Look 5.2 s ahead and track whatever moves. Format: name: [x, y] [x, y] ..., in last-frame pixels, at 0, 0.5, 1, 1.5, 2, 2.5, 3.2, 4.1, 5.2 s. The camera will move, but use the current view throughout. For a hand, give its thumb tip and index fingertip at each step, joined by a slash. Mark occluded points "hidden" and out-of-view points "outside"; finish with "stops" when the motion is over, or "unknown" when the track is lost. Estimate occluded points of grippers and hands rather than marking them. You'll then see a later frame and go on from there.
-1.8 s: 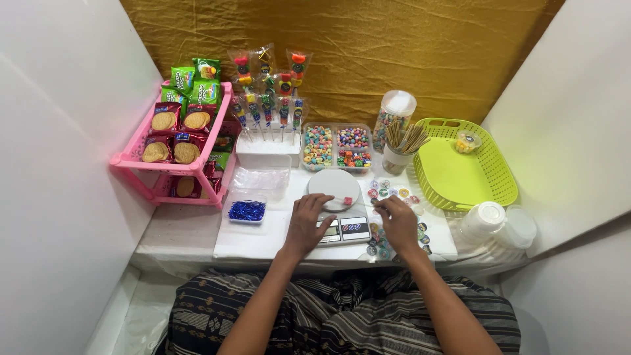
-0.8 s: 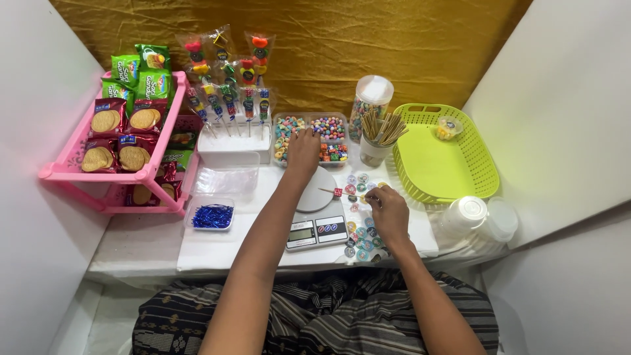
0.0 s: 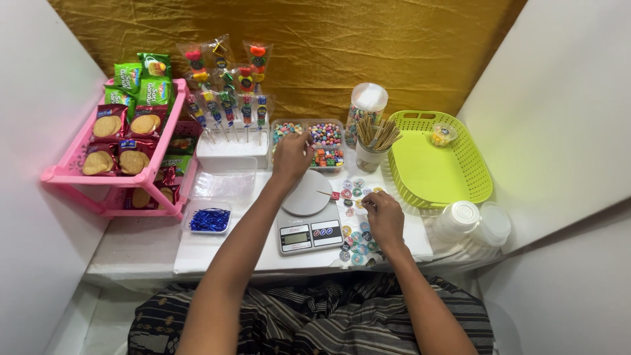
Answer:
thin wooden skewer: [346, 198] [342, 203] [335, 209] [334, 210] [332, 209] [330, 212] [328, 215] [325, 221] [360, 200]
red cube bead: [335, 196] [331, 201] [325, 208] [324, 209] [324, 208] [317, 211] [314, 213] [321, 221] [358, 198]
red cube bead: hidden [302, 196] [301, 207] [304, 208] [298, 206] [305, 210] [306, 212] [314, 221] [354, 195]
left hand: [308, 149]/[309, 146] [303, 204]/[309, 191] [305, 211]/[306, 194] [304, 210]/[308, 197] [300, 206]/[303, 196] [306, 212]/[307, 198] [312, 220]/[311, 202] [318, 227]/[317, 212] [321, 152]/[328, 152]
right hand: [365, 205]/[362, 205] [361, 209]/[358, 208] [356, 211]/[354, 211] [355, 211]/[353, 212] [354, 210]/[352, 211] [346, 212]/[344, 213] [342, 215]/[341, 214] [324, 224]/[323, 214] [360, 199]/[358, 200]

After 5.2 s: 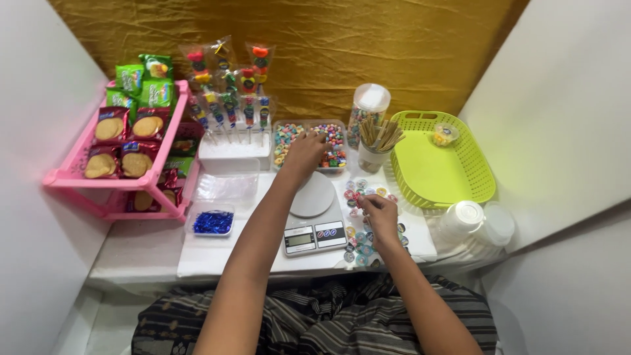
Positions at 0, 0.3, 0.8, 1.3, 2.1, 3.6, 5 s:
thin wooden skewer: [360, 200] [364, 201] [348, 208] [334, 217] [335, 223] [339, 226] [347, 221]
red cube bead: [358, 198] [363, 200] [348, 207] [336, 219] [338, 225] hidden [348, 223]
red cube bead: [354, 195] [359, 196] [344, 204] [332, 216] [333, 220] [336, 224] [343, 219]
orange cube bead: hidden hidden hidden [320, 205] [319, 213] [329, 219] [338, 214]
left hand: [321, 151]/[328, 152] [328, 151]/[332, 152] [312, 175]/[320, 169] [320, 210]/[325, 204] [314, 217]/[321, 207] [324, 218]/[330, 214] [331, 181]/[330, 172]
right hand: [360, 199]/[358, 200] [362, 199]/[361, 200] [346, 207]/[347, 208] [335, 216]/[336, 220] [339, 224]/[337, 224] [340, 225]/[339, 228] [346, 216]/[346, 221]

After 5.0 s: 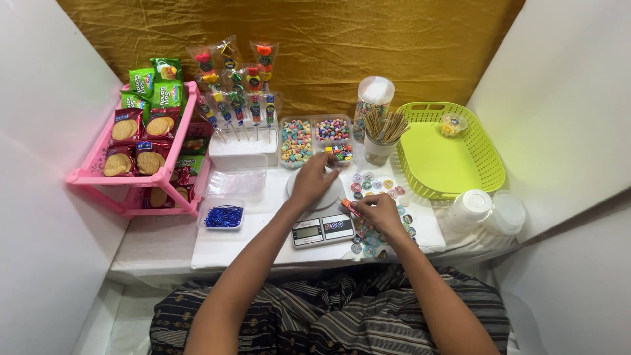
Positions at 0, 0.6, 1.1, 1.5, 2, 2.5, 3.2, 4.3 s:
thin wooden skewer: [355, 210] [354, 209] [355, 211] [353, 210] [349, 214] [345, 215] [343, 216] [341, 204]
red cube bead: [356, 212] [355, 210] [357, 213] [355, 212] [351, 215] [346, 217] [345, 218] [339, 204]
red cube bead: [351, 208] [350, 206] [352, 209] [349, 208] [345, 212] [341, 213] [339, 215] [332, 203]
orange cube bead: [346, 203] [345, 201] [346, 204] [344, 203] [339, 208] [335, 210] [333, 211] [325, 202]
left hand: [338, 172]/[337, 163] [336, 158]/[336, 153] [340, 160]/[342, 154] [328, 180]/[331, 174] [319, 204]/[326, 196] [321, 201]/[327, 199] [325, 209]/[330, 204] [316, 202]/[320, 198]
right hand: [354, 205]/[354, 210] [353, 205]/[354, 210] [354, 206]/[354, 210] [351, 205]/[353, 210] [348, 210]/[349, 214] [344, 210]/[345, 215] [343, 211]/[344, 215] [342, 209]/[334, 199]

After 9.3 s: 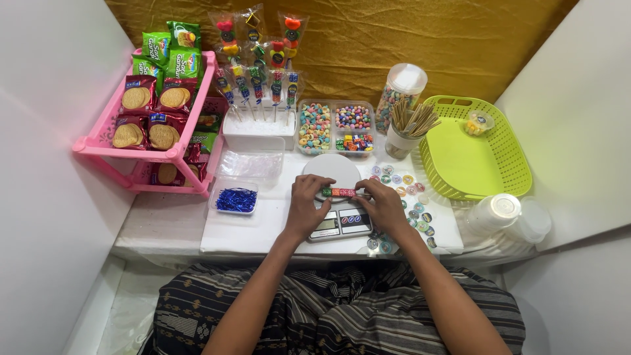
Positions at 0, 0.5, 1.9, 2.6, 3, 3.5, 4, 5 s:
small clear plastic bag: hidden hidden [258, 153] [233, 135] [229, 115] [328, 193] [330, 203] [324, 207]
left hand: [331, 200]/[336, 183] [314, 188]/[321, 174] [269, 148]/[262, 143] [238, 127]/[247, 143] [230, 121]/[243, 123] [319, 186]/[323, 186] [314, 193]/[318, 187] [303, 187]/[306, 205]
right hand: [355, 198]/[355, 189] [352, 196]/[358, 184] [377, 179]/[372, 178] [377, 181]/[371, 183] [379, 180]/[370, 184] [327, 221]/[331, 192] [337, 216]/[341, 220] [344, 214]/[340, 223]

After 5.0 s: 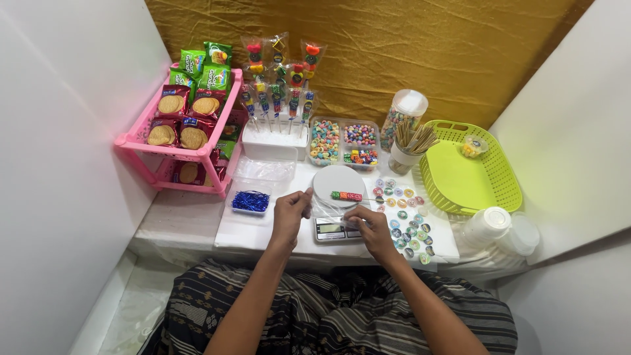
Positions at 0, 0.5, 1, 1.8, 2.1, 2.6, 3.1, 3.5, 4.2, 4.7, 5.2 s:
left hand: [311, 190]/[313, 206] [302, 187]/[308, 200] [311, 191]/[313, 198] [317, 196]/[317, 193] [320, 200]/[319, 192] [313, 205]/[298, 172] [327, 224]/[332, 199] [328, 225]/[329, 203] [333, 224]/[333, 205] [317, 207]/[321, 207] [324, 214]/[326, 204]
right hand: [348, 214]/[343, 224] [357, 212]/[357, 203] [351, 218]/[354, 207] [364, 207]/[364, 208] [354, 217]/[349, 207] [354, 212]/[350, 193] [338, 226]/[336, 214] [346, 217]/[341, 216] [340, 221]/[336, 215] [336, 220]/[332, 215] [335, 218]/[331, 218]

